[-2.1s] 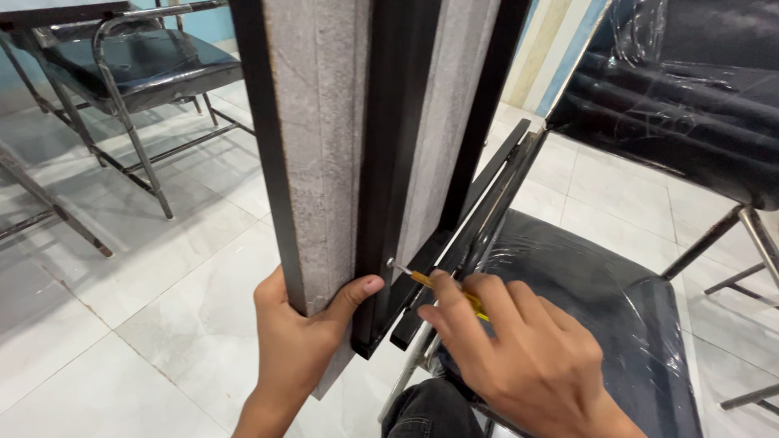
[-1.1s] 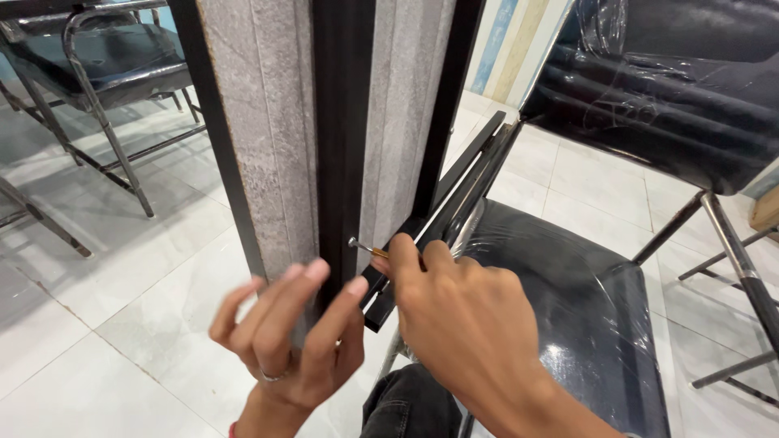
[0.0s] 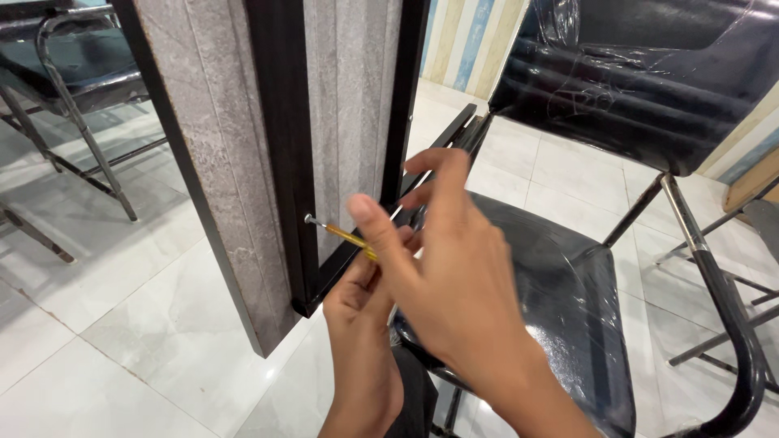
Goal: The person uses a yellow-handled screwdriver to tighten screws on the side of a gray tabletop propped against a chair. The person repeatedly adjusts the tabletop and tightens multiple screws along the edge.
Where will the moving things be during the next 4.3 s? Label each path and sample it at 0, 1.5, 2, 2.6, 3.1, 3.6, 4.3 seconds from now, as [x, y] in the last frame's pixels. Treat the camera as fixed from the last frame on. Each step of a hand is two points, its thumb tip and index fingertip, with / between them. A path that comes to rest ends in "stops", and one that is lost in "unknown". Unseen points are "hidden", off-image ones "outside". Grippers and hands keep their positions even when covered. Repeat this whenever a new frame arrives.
left hand: [400, 262]/[409, 240] [372, 246]/[399, 226] [348, 241]/[386, 196] [355, 244]/[340, 254] [337, 233]/[350, 246] [332, 233]/[359, 245] [340, 237]/[360, 236]
right hand: [365, 199]/[421, 175] [395, 272]/[409, 253] [372, 253]/[399, 253] [366, 265]/[398, 244] [371, 278]/[394, 278] [369, 273]/[381, 284] [368, 255]/[376, 299]

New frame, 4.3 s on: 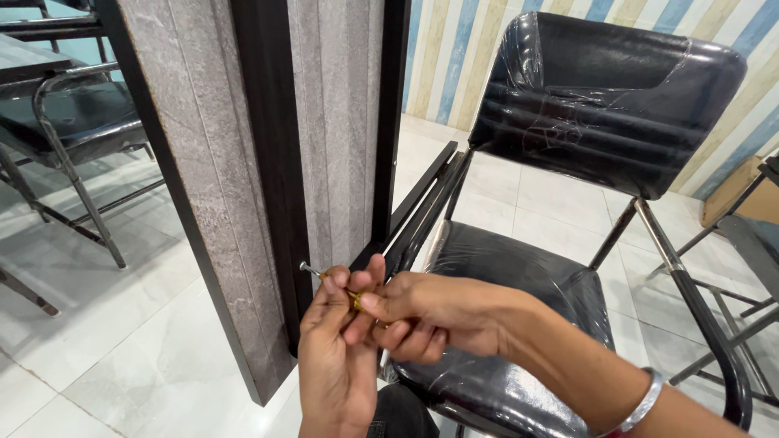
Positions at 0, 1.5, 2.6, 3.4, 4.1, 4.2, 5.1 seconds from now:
yellow-handled screwdriver: [357, 299] [353, 283] [337, 286] [342, 292] [342, 290] [344, 291] [361, 294]
left hand: [331, 279]/[349, 277] [348, 278]/[330, 284] [312, 265]/[334, 272] [314, 268]/[343, 280] [313, 269]/[348, 265] [312, 270]/[347, 265] [342, 287]/[358, 274]
right hand: [357, 294]/[367, 335] [378, 315]/[390, 308] [336, 294]/[361, 326] [334, 297]/[355, 335] [337, 300]/[362, 329] [337, 303]/[358, 315] [371, 309]/[387, 281]

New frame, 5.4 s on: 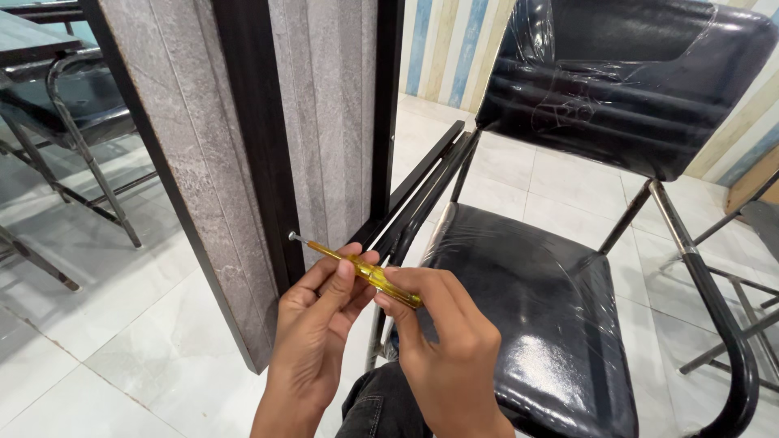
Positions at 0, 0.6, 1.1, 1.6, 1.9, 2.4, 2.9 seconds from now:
yellow-handled screwdriver: [364, 269] [363, 275] [363, 275] [362, 298] [359, 301] [367, 299] [359, 287]
left hand: [345, 263]/[361, 250] [352, 269]/[365, 254] [355, 277]/[360, 242] [344, 290]/[357, 258] [340, 286]/[354, 265] [348, 275]/[362, 261] [346, 274]/[356, 264]
right hand: [381, 291]/[394, 278] [389, 295]/[387, 282] [398, 304]/[398, 280] [392, 341]/[397, 321] [381, 341]/[387, 318] [398, 329]/[401, 306] [400, 317]/[398, 295]

